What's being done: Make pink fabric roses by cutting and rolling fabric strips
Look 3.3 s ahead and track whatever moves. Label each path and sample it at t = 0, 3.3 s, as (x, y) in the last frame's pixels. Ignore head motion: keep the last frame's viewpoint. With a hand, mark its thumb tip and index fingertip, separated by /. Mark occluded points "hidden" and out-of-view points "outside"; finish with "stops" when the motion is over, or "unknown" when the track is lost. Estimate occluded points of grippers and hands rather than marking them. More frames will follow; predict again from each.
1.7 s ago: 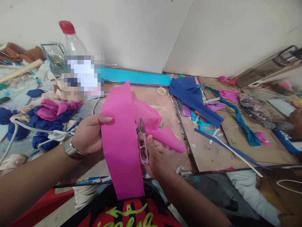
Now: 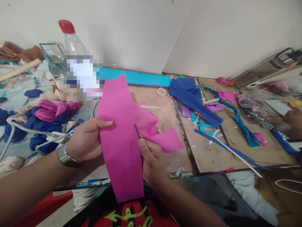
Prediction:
pink fabric strip: (120, 136) (116, 130)

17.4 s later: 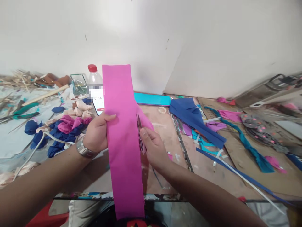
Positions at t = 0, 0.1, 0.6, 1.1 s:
pink fabric strip: (124, 142) (125, 143) (125, 143) (125, 151)
pink fabric offcut strip: (147, 124) (148, 123) (156, 163) (155, 166)
small thread-snip scissors: (140, 132) (141, 133) (139, 134) (141, 139)
left hand: (119, 116)/(123, 110) (120, 117)/(124, 111) (122, 121)/(123, 110) (111, 114)/(124, 109)
right hand: (140, 128)/(137, 140) (141, 128)/(138, 140) (137, 134)/(131, 132) (138, 132)/(140, 144)

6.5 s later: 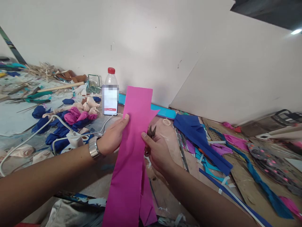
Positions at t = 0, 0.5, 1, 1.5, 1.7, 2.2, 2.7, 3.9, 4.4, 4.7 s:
pink fabric strip: (131, 154) (133, 155) (134, 153) (135, 155) (140, 153) (168, 125) (161, 135) (131, 152) (139, 136) (154, 91)
small thread-snip scissors: (150, 139) (156, 135) (161, 132) (161, 130) (169, 126) (222, 111) hidden (155, 135) (177, 122) (212, 90)
right hand: (143, 131)/(143, 136) (146, 129)/(151, 136) (151, 126)/(155, 130) (150, 125)/(156, 132) (158, 120)/(162, 128) (205, 98)/(210, 107) unknown

